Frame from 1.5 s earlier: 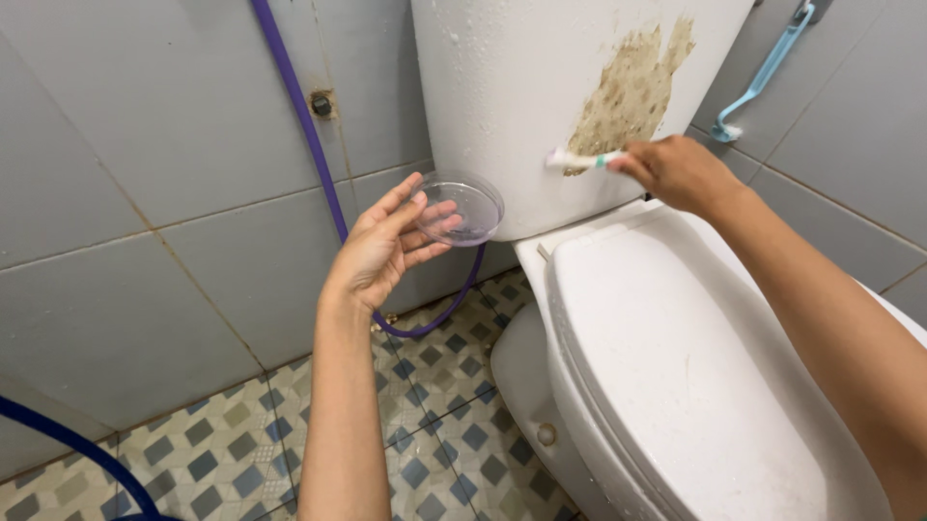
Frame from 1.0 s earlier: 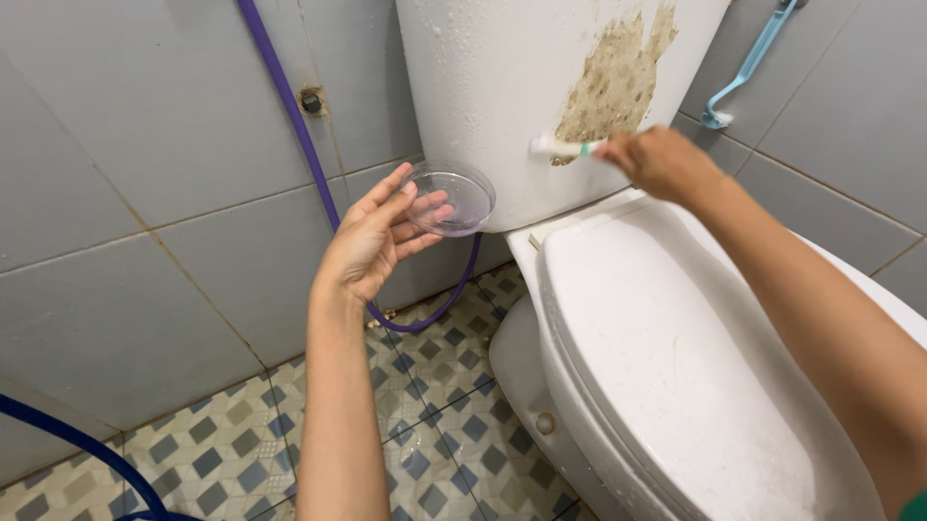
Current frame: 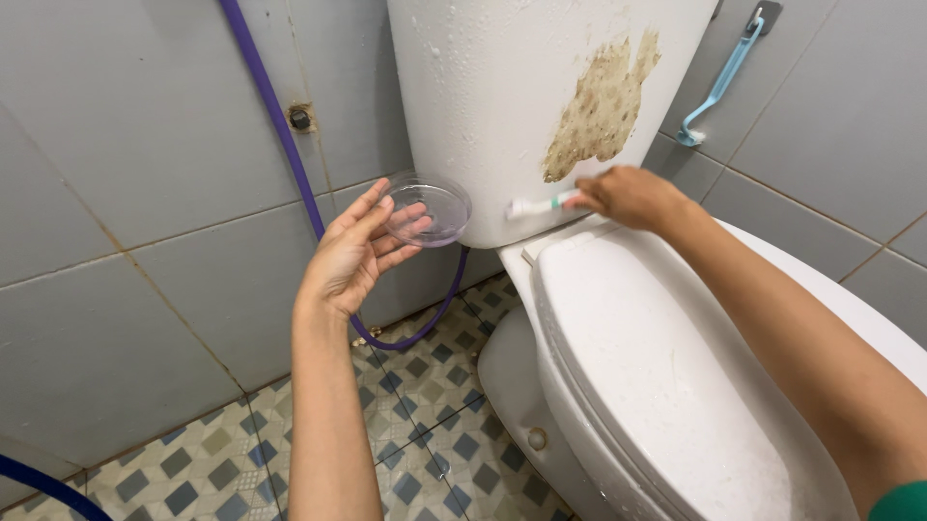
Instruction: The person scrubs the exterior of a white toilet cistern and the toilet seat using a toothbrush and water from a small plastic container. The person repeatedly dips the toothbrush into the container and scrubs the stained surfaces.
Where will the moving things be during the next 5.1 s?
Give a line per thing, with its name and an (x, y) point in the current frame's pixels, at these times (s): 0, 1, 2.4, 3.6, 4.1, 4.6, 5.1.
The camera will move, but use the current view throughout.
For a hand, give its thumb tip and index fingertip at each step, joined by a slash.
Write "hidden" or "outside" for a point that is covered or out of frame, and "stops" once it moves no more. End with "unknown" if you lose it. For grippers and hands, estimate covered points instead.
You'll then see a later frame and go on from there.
small clear round plastic container: (427, 210) (478, 218) (500, 237) (518, 231) (514, 234) (522, 239) (561, 217)
green and white toothbrush: (571, 198) (595, 190) (645, 143) (606, 139) (602, 138) (616, 130) (634, 136)
left hand: (385, 198)/(381, 181) (441, 199)/(439, 183) (469, 218)/(461, 204) (488, 214)/(480, 197) (484, 216)/(477, 199) (496, 220)/(484, 205) (533, 194)/(516, 180)
right hand: (570, 205)/(594, 209) (590, 198)/(614, 192) (625, 178)/(645, 156) (594, 174)/(614, 152) (593, 168)/(610, 148) (605, 159)/(632, 143) (616, 156)/(638, 139)

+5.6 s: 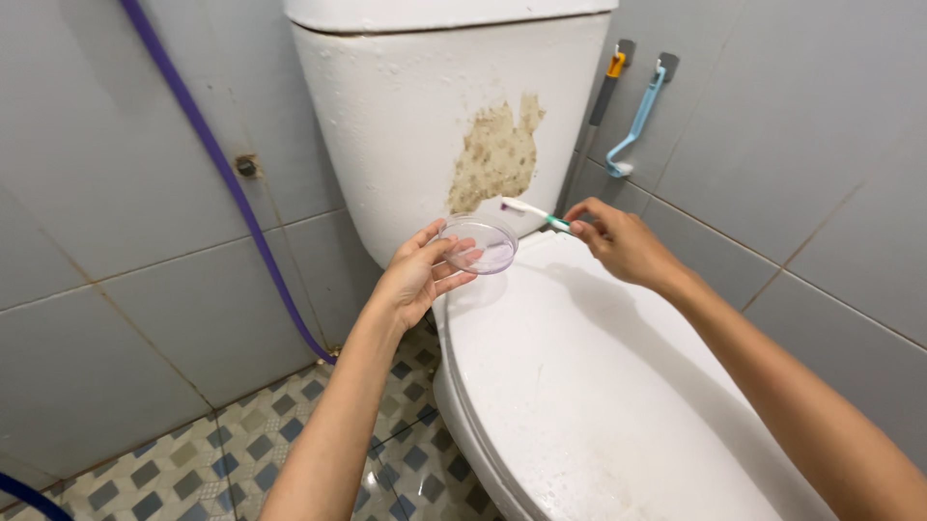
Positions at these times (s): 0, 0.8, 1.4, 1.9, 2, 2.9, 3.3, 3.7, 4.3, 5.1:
small clear round plastic container: (478, 245) (513, 238) (508, 168) (478, 162) (475, 159) (465, 154) (459, 144) (447, 149) (454, 165) (464, 179)
green and white toothbrush: (562, 226) (573, 249) (578, 151) (531, 158) (538, 184) (537, 198) (515, 196) (512, 204) (510, 229) (500, 235)
left hand: (447, 238)/(438, 222) (496, 237)/(470, 222) (483, 164)/(461, 153) (448, 157)/(430, 143) (445, 153)/(429, 139) (438, 144)/(425, 132) (427, 133)/(418, 119) (413, 137)/(408, 122) (421, 153)/(416, 138) (431, 167)/(423, 151)
right hand: (574, 228)/(574, 230) (584, 248)/(589, 254) (578, 159)/(572, 164) (521, 169)/(528, 174) (536, 175)/(537, 182) (533, 192)/(537, 198) (513, 192)/(517, 199) (507, 201)/(511, 206) (506, 207)/(508, 211) (501, 221)/(493, 215)

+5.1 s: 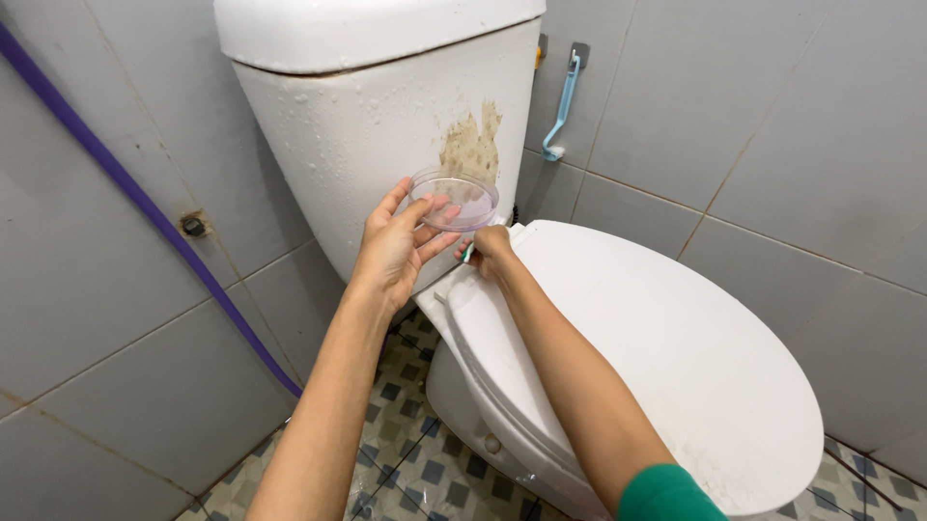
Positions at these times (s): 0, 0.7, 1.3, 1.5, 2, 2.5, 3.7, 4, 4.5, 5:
small clear round plastic container: (455, 203) (457, 205) (464, 211) (462, 208) (451, 199) (452, 162) (467, 140) (469, 147) stops
green and white toothbrush: (477, 243) (489, 228) (513, 190) (510, 220) (501, 187) (498, 144) (523, 126) (533, 118) (533, 71) (525, 83)
left hand: (425, 199)/(403, 182) (429, 202)/(410, 185) (441, 205)/(420, 192) (438, 201)/(417, 187) (425, 194)/(406, 181) (427, 159)/(402, 144) (441, 134)/(418, 122) (442, 139)/(420, 128) stops
right hand: (474, 230)/(465, 225) (487, 219)/(478, 222) (505, 186)/(499, 199) (502, 208)/(495, 222) (499, 180)/(502, 188) (502, 146)/(504, 154) (517, 115)/(512, 131) (535, 108)/(533, 119) (533, 66)/(532, 80) (522, 74)/(522, 86)

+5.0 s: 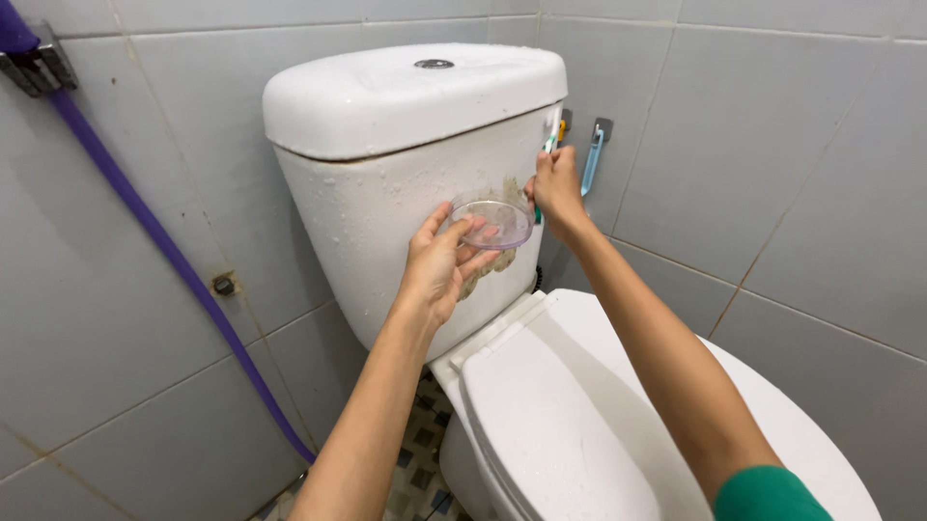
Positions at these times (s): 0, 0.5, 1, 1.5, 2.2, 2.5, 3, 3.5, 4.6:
small clear round plastic container: (491, 224) (475, 238) (478, 272) (501, 290) (522, 231) (520, 195) (546, 144) (574, 119) (592, 112)
green and white toothbrush: (547, 156) (555, 199) (553, 238) (554, 255) (575, 194) (587, 120) (589, 93) (604, 52) (606, 57)
left hand: (467, 219)/(444, 206) (448, 234)/(428, 218) (454, 267)/(435, 249) (479, 291)/(463, 271) (498, 229)/(481, 227) (492, 195)/(473, 194) (523, 139)/(492, 150) (555, 110)/(519, 126) (582, 109)/(548, 128)
right hand: (545, 149)/(545, 159) (555, 191)/(551, 204) (556, 230)/(546, 238) (552, 242)/(548, 253) (572, 184)/(570, 196) (591, 116)/(589, 134) (594, 98)/(594, 113) (611, 56)/(608, 74) (608, 53)/(608, 69)

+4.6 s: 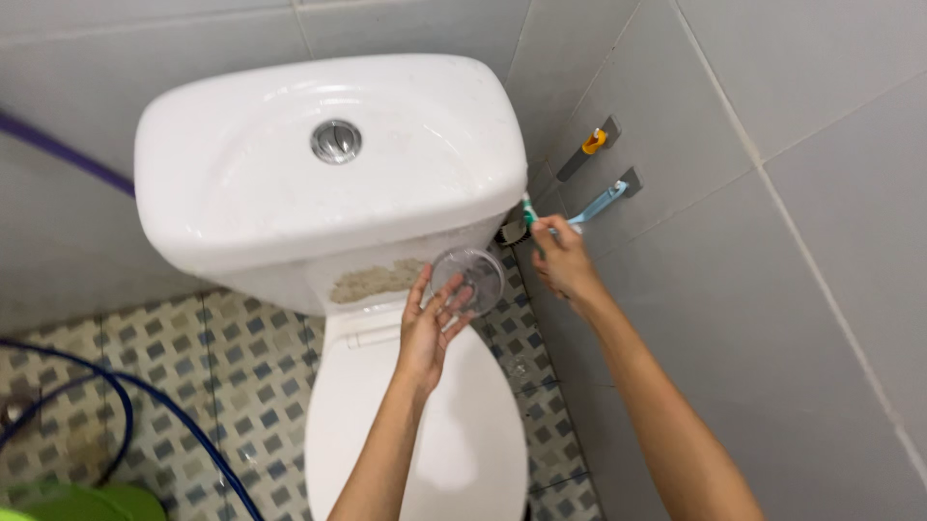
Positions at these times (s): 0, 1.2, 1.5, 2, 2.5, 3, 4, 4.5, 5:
small clear round plastic container: (468, 282) (474, 318) (481, 325) (499, 302) (496, 293) (496, 284) (497, 286) (500, 291) (495, 299)
green and white toothbrush: (537, 227) (532, 349) (544, 372) (572, 281) (542, 248) (541, 228) (532, 213) (539, 252) (536, 264)
left hand: (439, 292)/(428, 266) (448, 340)/(424, 305) (456, 346)/(434, 311) (484, 325)/(453, 298) (485, 317)/(449, 297) (489, 307)/(449, 292) (487, 309)/(450, 293) (489, 315)/(452, 297) (484, 326)/(448, 306)
right hand: (537, 229)/(531, 239) (545, 371)/(542, 347) (557, 390)/(551, 369) (577, 288)/(563, 285) (543, 255)/(535, 261) (544, 236)/(537, 244) (537, 219)/(531, 226) (540, 255)/(536, 261) (537, 270)/(535, 276)

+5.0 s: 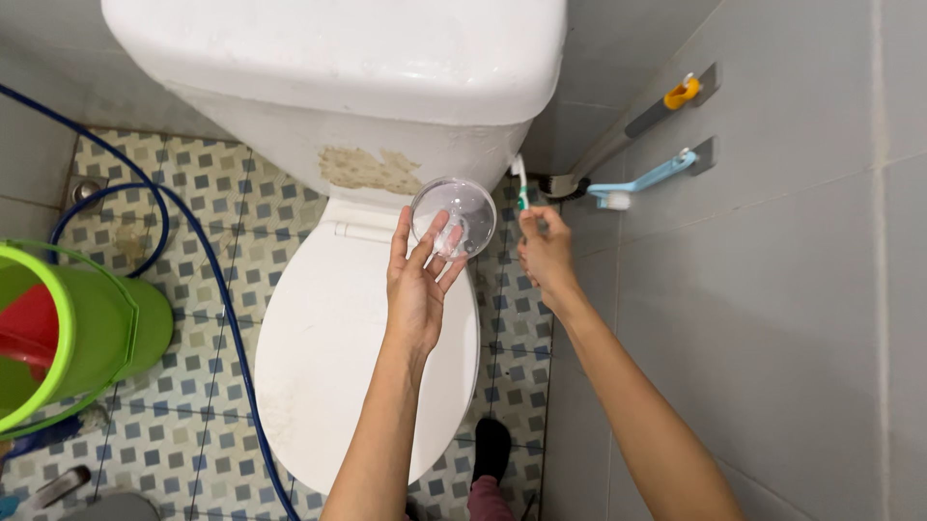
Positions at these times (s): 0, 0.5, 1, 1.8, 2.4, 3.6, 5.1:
small clear round plastic container: (453, 217) (445, 224) (441, 233) (432, 240) (438, 238) (450, 236) (296, 290)
green and white toothbrush: (524, 205) (521, 206) (512, 212) (503, 212) (494, 231) (529, 210) (339, 314)
left hand: (426, 238)/(405, 208) (417, 245)/(397, 213) (414, 252)/(395, 222) (408, 259)/(387, 231) (413, 254)/(394, 229) (421, 253)/(405, 225) (267, 312)/(258, 280)
right hand: (521, 210)/(519, 219) (517, 208)/(515, 219) (509, 212)/(508, 218) (500, 208)/(495, 216) (495, 224)/(489, 229) (531, 208)/(526, 215) (343, 335)/(346, 314)

